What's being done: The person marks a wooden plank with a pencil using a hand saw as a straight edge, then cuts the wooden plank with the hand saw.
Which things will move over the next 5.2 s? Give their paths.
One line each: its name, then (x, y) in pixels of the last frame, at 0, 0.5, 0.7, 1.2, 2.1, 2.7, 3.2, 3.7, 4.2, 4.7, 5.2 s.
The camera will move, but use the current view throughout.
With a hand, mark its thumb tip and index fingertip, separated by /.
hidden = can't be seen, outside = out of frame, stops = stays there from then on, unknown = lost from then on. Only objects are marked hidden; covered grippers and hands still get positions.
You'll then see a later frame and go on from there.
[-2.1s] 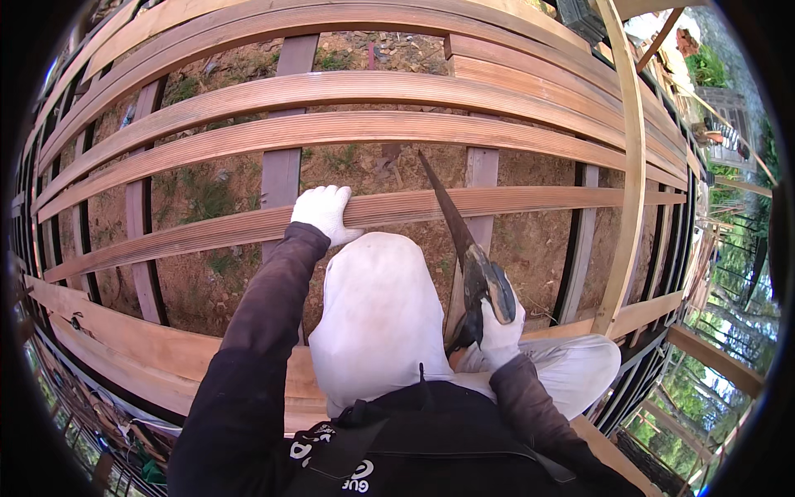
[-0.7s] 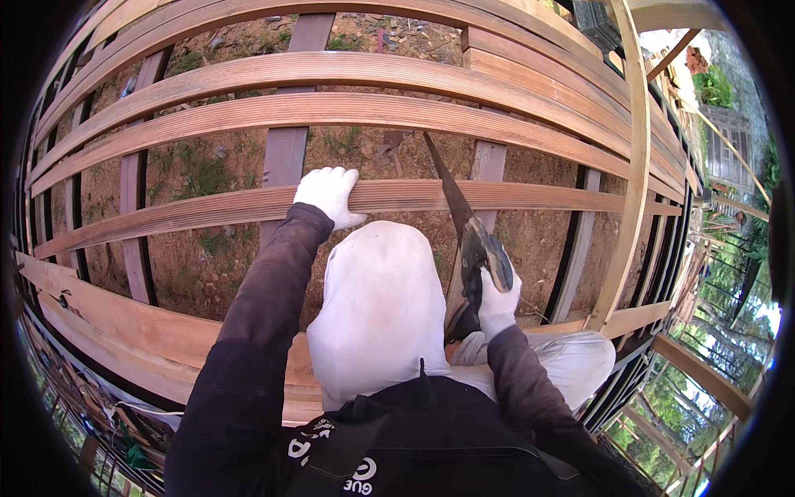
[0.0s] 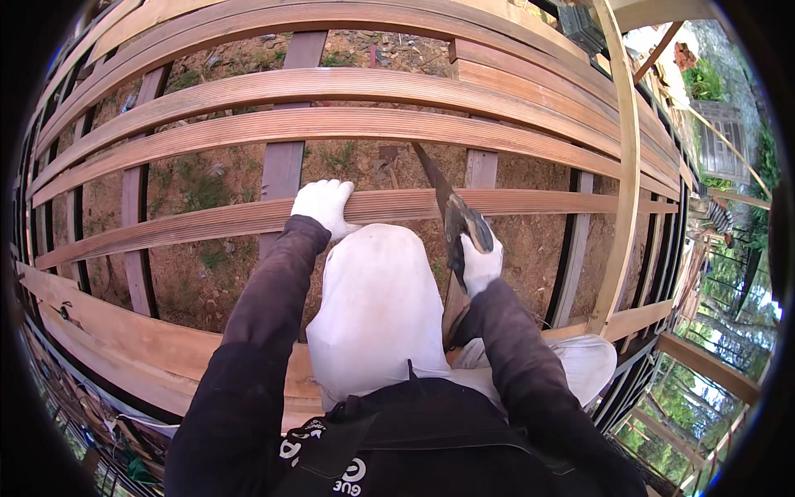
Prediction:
hand saw: (451, 209) (459, 235) (465, 235) (446, 213) (446, 175) (475, 263) (444, 171) (436, 181) (437, 184) (487, 301) (469, 272)
grooved wooden plank: (255, 217) (253, 218) (256, 215) (236, 223) (198, 229) (236, 216) (252, 214) (241, 216) (243, 218) (231, 221) (225, 229)
left hand: (366, 226)/(354, 190) (352, 227)/(344, 192) (356, 224)/(347, 190) (348, 223)/(340, 188) (342, 198)/(320, 194) (339, 192)/(324, 191) (331, 187)/(317, 186) (314, 184)/(299, 166) (321, 190)/(306, 179) (317, 183)/(300, 177) (318, 189)/(299, 182)
right hand: (467, 237)/(474, 218) (467, 270)/(478, 245) (472, 279)/(487, 251) (465, 252)/(476, 231) (459, 183)/(464, 172) (485, 302)/(500, 274) (434, 186)/(453, 171) (430, 199)/(447, 181) (434, 203)/(449, 184) (493, 344)/(505, 317) (483, 312)/(490, 291)

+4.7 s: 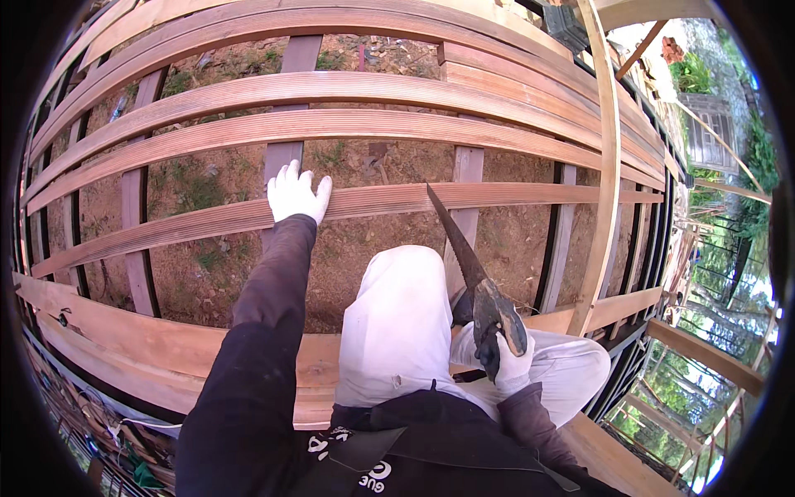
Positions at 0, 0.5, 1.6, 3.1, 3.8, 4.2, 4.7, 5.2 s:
hand saw: (481, 288) (463, 263) (469, 259) (463, 219) (453, 219) (448, 200) (452, 218) (455, 231)
right hand: (487, 327)/(498, 303) (477, 298)/(483, 280) (485, 294)/(493, 275) (487, 258)/(488, 248) (472, 239)/(471, 236) (470, 218)/(467, 217) (479, 243)/(483, 235) (471, 260)/(478, 247)

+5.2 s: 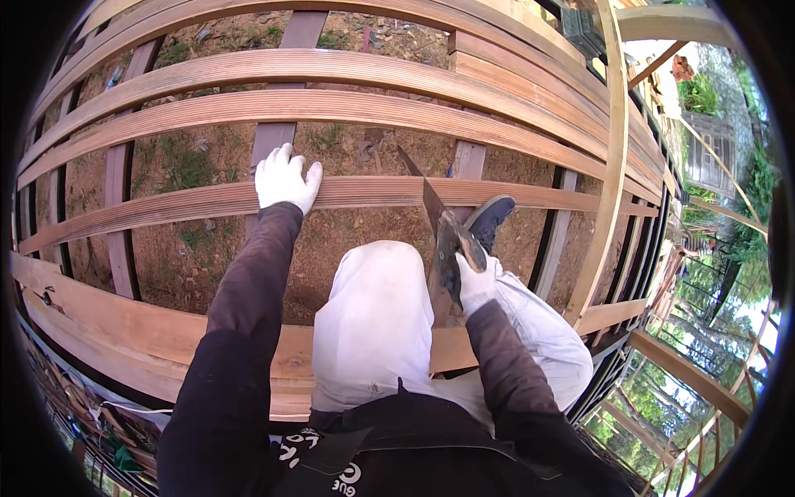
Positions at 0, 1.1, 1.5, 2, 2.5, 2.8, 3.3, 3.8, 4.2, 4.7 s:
hand saw: (443, 224) (453, 216) (452, 230) (447, 287) (498, 332) (557, 345) (645, 404) (606, 348) (609, 338) (585, 346)
grooved wooden plank: (232, 199) (239, 188) (236, 192) (230, 194) (232, 214) (242, 223) (235, 232) (254, 240) (403, 266) (396, 235)
left hand: (319, 170)/(302, 164) (331, 157)/(311, 157) (329, 160)/(310, 160) (328, 203)/(315, 156) (347, 221)/(351, 184) (350, 233)/(352, 192) (333, 236)/(340, 182) (325, 251)/(319, 215) (463, 268)/(473, 210) (296, 243)/(292, 217)
right hand: (459, 256)/(468, 243) (462, 247)/(469, 235) (457, 260)/(468, 244) (456, 316)/(462, 296) (501, 388)/(518, 365) (540, 412)/(563, 383) (603, 452)/(630, 430) (590, 416)/(600, 388) (592, 404)/(606, 379) (557, 409)/(589, 374)

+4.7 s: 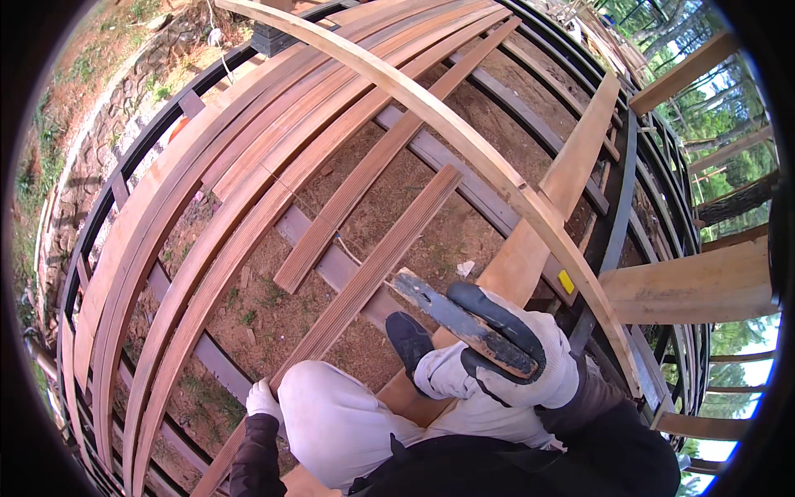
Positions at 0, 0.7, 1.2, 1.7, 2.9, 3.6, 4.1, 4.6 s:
hand saw: (400, 283) (370, 300) (388, 309) (405, 309) (405, 302) (405, 296) (440, 297) (461, 228)
grooved wooden plank: (338, 317) (371, 253) (377, 250) (385, 240) (365, 248) (366, 243) (417, 161) (400, 176)
left hand: (281, 391)/(266, 379) (282, 379)/(271, 362) (298, 385)/(275, 373) (314, 368)/(290, 346) (348, 324)/(329, 304) (291, 385)/(281, 371) (330, 299)/(317, 291) (291, 305)/(280, 296)
right hand: (478, 367)/(459, 294) (444, 385)/(434, 308) (466, 392)/(471, 339) (480, 391)/(464, 319) (473, 374)/(478, 295) (467, 375)/(482, 281) (506, 359)/(488, 304) (532, 312)/(530, 257)

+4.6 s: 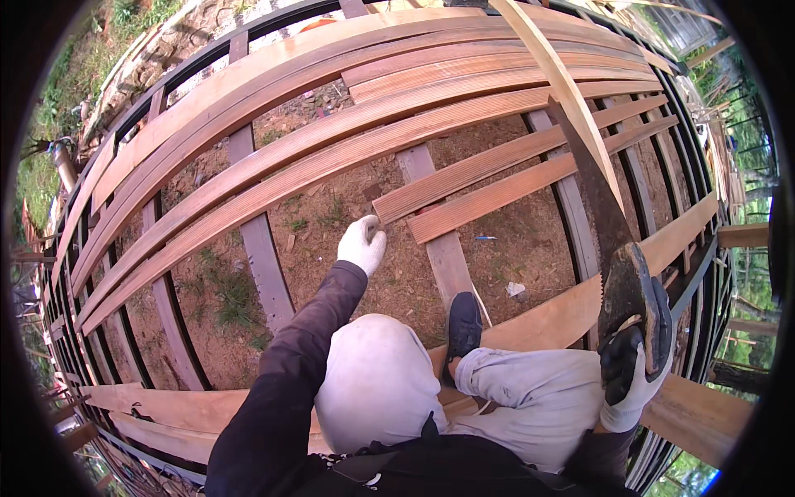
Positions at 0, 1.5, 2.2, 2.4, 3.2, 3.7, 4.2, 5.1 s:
hand saw: (619, 248) (557, 299) (334, 202) (331, 204) (345, 229) (334, 207) (333, 211) (333, 227)
long grooved wooden plank: (311, 168) (341, 193) (299, 216) (295, 217) (303, 209) stops
left hand: (380, 234)/(372, 220) (279, 242)/(266, 218) (242, 228)/(238, 229) (242, 227)/(239, 230) (314, 183)/(313, 198) (320, 184)/(315, 197) (320, 186)/(315, 199) (316, 181)/(314, 194)
right hand: (640, 341)/(649, 300) (575, 367)/(597, 329) (352, 237)/(362, 196) (346, 237)/(357, 201) (359, 271)/(371, 236) (344, 242)/(356, 211) (346, 245)/(356, 214) (343, 270)/(357, 232)

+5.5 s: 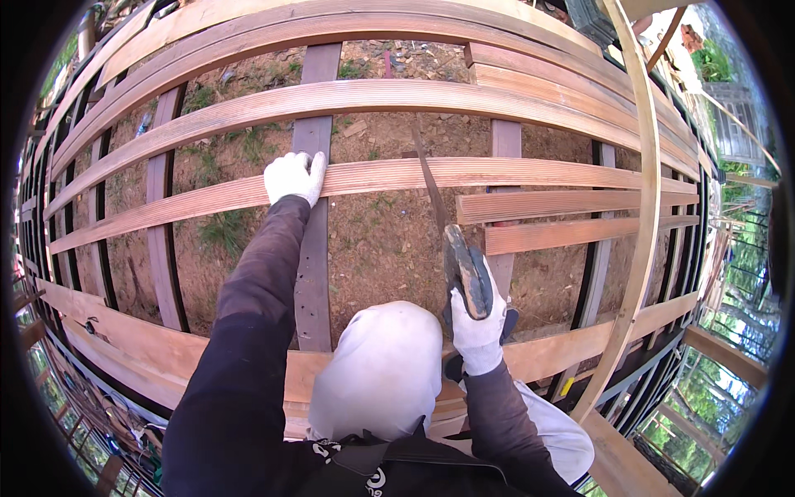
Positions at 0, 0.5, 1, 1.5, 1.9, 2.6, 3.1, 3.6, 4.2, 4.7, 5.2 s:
hand saw: (452, 236) (447, 223) (448, 224) (451, 232) (453, 239) (443, 153) (447, 148) (443, 152) (443, 191) (438, 199) (443, 210)
long grooved wooden plank: (388, 175) (371, 178) (367, 177) (367, 176) (364, 178) (386, 174) (389, 174) (385, 174) (376, 179) (372, 179) (367, 177)
left hand: (322, 155)/(307, 167) (314, 158)/(299, 171) (313, 155)/(298, 166) (316, 154)/(301, 166) (314, 157)/(300, 169) (335, 147)/(320, 158) (341, 147)/(325, 159) (336, 153)/(321, 164) (326, 154)/(313, 166) (319, 156)/(304, 168) (313, 152)/(298, 145)
right hand: (454, 289)/(477, 251) (453, 276)/(473, 242) (457, 274)/(474, 238) (463, 287)/(477, 250) (464, 287)/(477, 255) (449, 177)/(461, 159) (450, 171)/(459, 156) (446, 176)/(459, 160) (452, 225)/(466, 203) (448, 240)/(461, 219) (454, 255)/(468, 227)

